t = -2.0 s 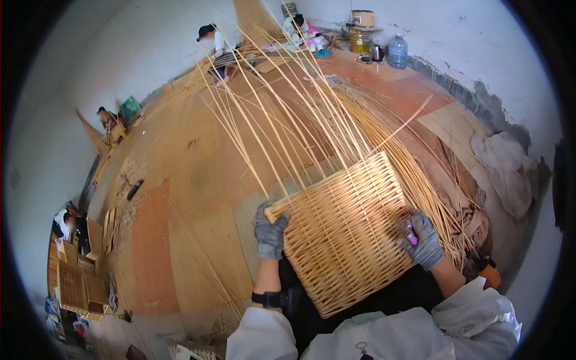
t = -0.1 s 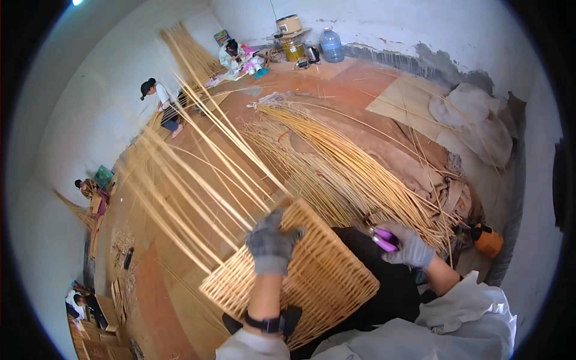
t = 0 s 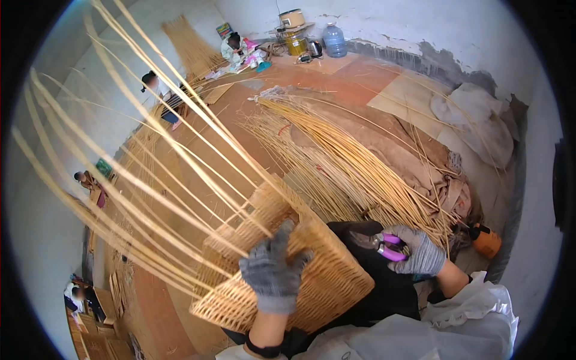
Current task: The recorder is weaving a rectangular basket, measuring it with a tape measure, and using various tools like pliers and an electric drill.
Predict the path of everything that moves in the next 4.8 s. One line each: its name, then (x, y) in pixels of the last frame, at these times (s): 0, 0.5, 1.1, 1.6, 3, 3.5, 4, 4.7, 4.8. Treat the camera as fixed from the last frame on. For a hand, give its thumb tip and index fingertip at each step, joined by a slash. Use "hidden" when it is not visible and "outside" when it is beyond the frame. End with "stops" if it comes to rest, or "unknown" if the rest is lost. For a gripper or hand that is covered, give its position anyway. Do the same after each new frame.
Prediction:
rectangular wicker basket: (284, 265) (264, 280) (289, 263) (287, 256) (254, 257) (254, 257) (256, 258) (265, 245) (271, 242)
purple-handled pliers: (383, 244) (369, 256) (397, 229) (420, 203) (411, 214) stops
blue and white tape measure: hidden hidden hidden (389, 245) (338, 277) (332, 171) (331, 154) (326, 157) (329, 160)
left hand: (308, 256)/(283, 230) (319, 302)/(295, 283) (301, 282)/(271, 259) (271, 217)/(244, 203) (298, 287)/(298, 283) (198, 249)/(200, 251) (201, 240)/(208, 246) (203, 246)/(205, 254) (202, 245)/(204, 252)
right hand: (388, 267)/(386, 233) (390, 277)/(375, 235) (391, 246)/(398, 246) (407, 228)/(409, 224) (312, 285)/(323, 292) (310, 182)/(311, 182) (310, 169)/(315, 170) (304, 165)/(310, 164) (305, 165)/(310, 164)

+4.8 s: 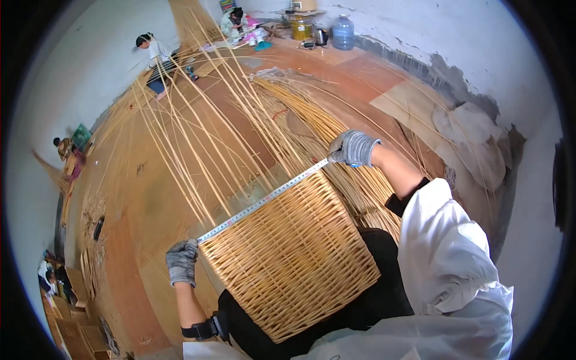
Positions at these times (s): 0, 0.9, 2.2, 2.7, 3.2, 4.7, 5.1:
rectangular wicker basket: (290, 252) (278, 254) (266, 297) (299, 269) (305, 272) (279, 314) (274, 314)
blue and white tape measure: (353, 159) (425, 235) (405, 176) (392, 166) (372, 173) (417, 217) (389, 181)
left hand: (192, 242)/(194, 251) (327, 184)/(296, 171) (189, 256)/(189, 249) (188, 250)/(188, 247) (182, 249)/(186, 251) (210, 267)/(195, 250) (180, 268)/(181, 259)
right hand: (331, 162)/(335, 161) (420, 219)/(417, 226) (377, 182)/(379, 185) (365, 167)/(367, 168) (353, 174)/(356, 174) (397, 236)/(399, 239) (355, 194)/(360, 193)

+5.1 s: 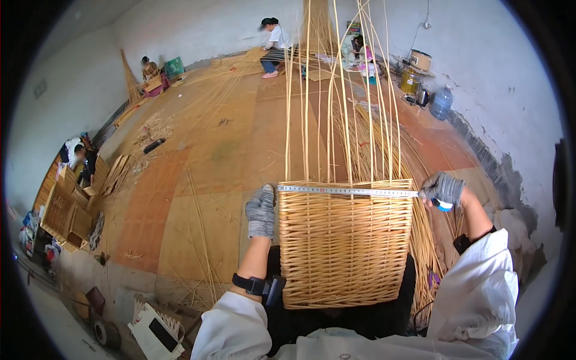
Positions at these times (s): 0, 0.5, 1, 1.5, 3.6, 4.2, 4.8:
rectangular wicker basket: (345, 245) (332, 239) (324, 239) (331, 240) (333, 240) (329, 234) (346, 239)
blue and white tape measure: (442, 202) (420, 198) (407, 200) (398, 207) (421, 203) (430, 277) (455, 237)
left hand: (268, 193)/(269, 188) (270, 188)/(271, 191) (256, 184)/(255, 185) (401, 197)/(398, 180) (288, 180)/(288, 183) (403, 203)/(392, 181) (305, 196)/(299, 179)
right hand: (421, 198)/(423, 200) (418, 187)/(419, 188) (415, 189)/(414, 182) (421, 186)/(414, 191) (426, 190)/(428, 192) (444, 259)/(439, 263) (448, 226)/(447, 230)

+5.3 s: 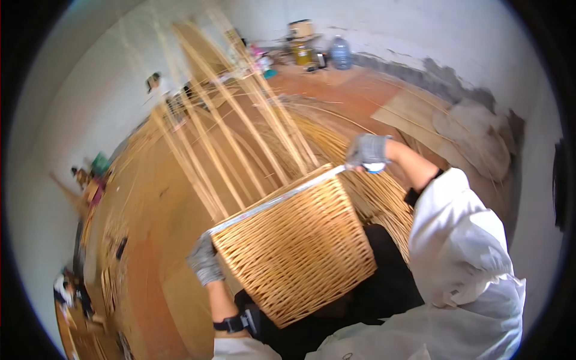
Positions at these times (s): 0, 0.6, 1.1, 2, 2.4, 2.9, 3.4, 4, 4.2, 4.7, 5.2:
rectangular wicker basket: (295, 245) (301, 242) (306, 245) (285, 231) (272, 244) (282, 248) stops
blue and white tape measure: (372, 166) (366, 178) hidden hidden hidden (387, 274) (387, 274) hidden hidden hidden hidden
blue and black cordless drill: (429, 278) (429, 278) (429, 278) (429, 278) (429, 278) (429, 278) (434, 262) (478, 288) (521, 269) (381, 290) (352, 288)
left hand: (207, 237)/(211, 234) (209, 238)/(212, 234) (242, 245)/(233, 238) (271, 285)/(266, 284) (263, 291)/(256, 288) (240, 317)/(216, 316) (243, 310)/(217, 309) (254, 316)/(223, 315) (251, 321)/(222, 322) (259, 346)/(235, 344) (282, 302)/(296, 288)
right hand: (350, 169)/(353, 170) (352, 171)/(355, 174) (390, 207)/(396, 200) (328, 244)/(329, 241) (322, 255)/(323, 255) (427, 323)/(429, 322) (431, 283)/(428, 285) (479, 291)/(483, 292) (520, 261)/(525, 258) (383, 317)/(366, 298) (331, 318)/(325, 296)

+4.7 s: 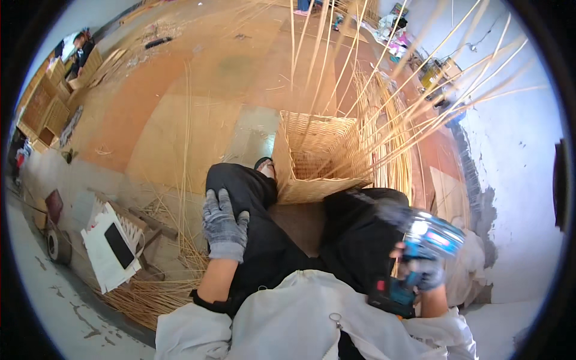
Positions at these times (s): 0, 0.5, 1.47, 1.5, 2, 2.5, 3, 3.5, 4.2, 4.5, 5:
blue and black cordless drill: (417, 252) (381, 220) (351, 195) (351, 195) (341, 188) (326, 187) (348, 193) (343, 186) (342, 188) (342, 189) (344, 194)
left hand: (246, 217)/(226, 193) (347, 191)/(364, 192) (325, 194)/(339, 194) (326, 195)/(340, 194) (319, 194)/(338, 192) (305, 191)/(324, 183) (315, 194)/(351, 194) (317, 190)/(347, 192) (321, 190)/(342, 191) (322, 194)/(343, 194) (321, 198)/(346, 201)
right hand: (416, 271)/(407, 248) (379, 240)/(377, 220) (348, 223)/(348, 211) (348, 222)/(348, 210) (339, 216)/(329, 192) (339, 218)/(322, 200) (352, 223)/(346, 212) (346, 215)/(338, 202) (346, 218)/(338, 205) (345, 218)/(336, 205) (344, 217)/(334, 203)

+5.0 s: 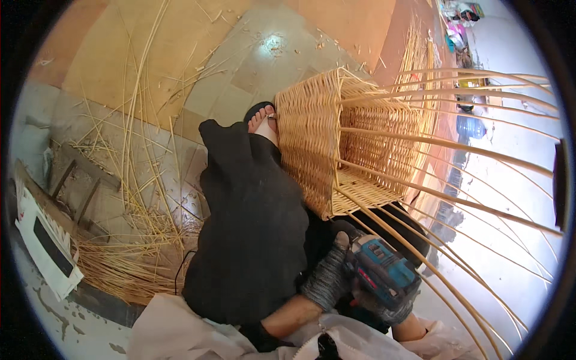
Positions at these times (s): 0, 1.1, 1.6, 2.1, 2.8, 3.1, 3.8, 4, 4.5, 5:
blue and black cordless drill: (381, 273) (384, 332) (393, 289) (393, 285) (397, 275) stops
left hand: (340, 237)/(366, 246) (382, 310)/(386, 312) (387, 252)/(395, 259) (382, 248)/(391, 257) (374, 238)/(389, 247) (378, 240)/(397, 246) (380, 238)/(398, 246) (379, 237)/(396, 245) (377, 235)/(393, 243) (377, 234)/(391, 242)
right hand: (361, 286)/(358, 266) (360, 339)/(377, 318) (379, 298)/(382, 280) (380, 294)/(380, 279) (382, 285)/(383, 271) (377, 284)/(379, 271) (380, 283)/(382, 274) stops

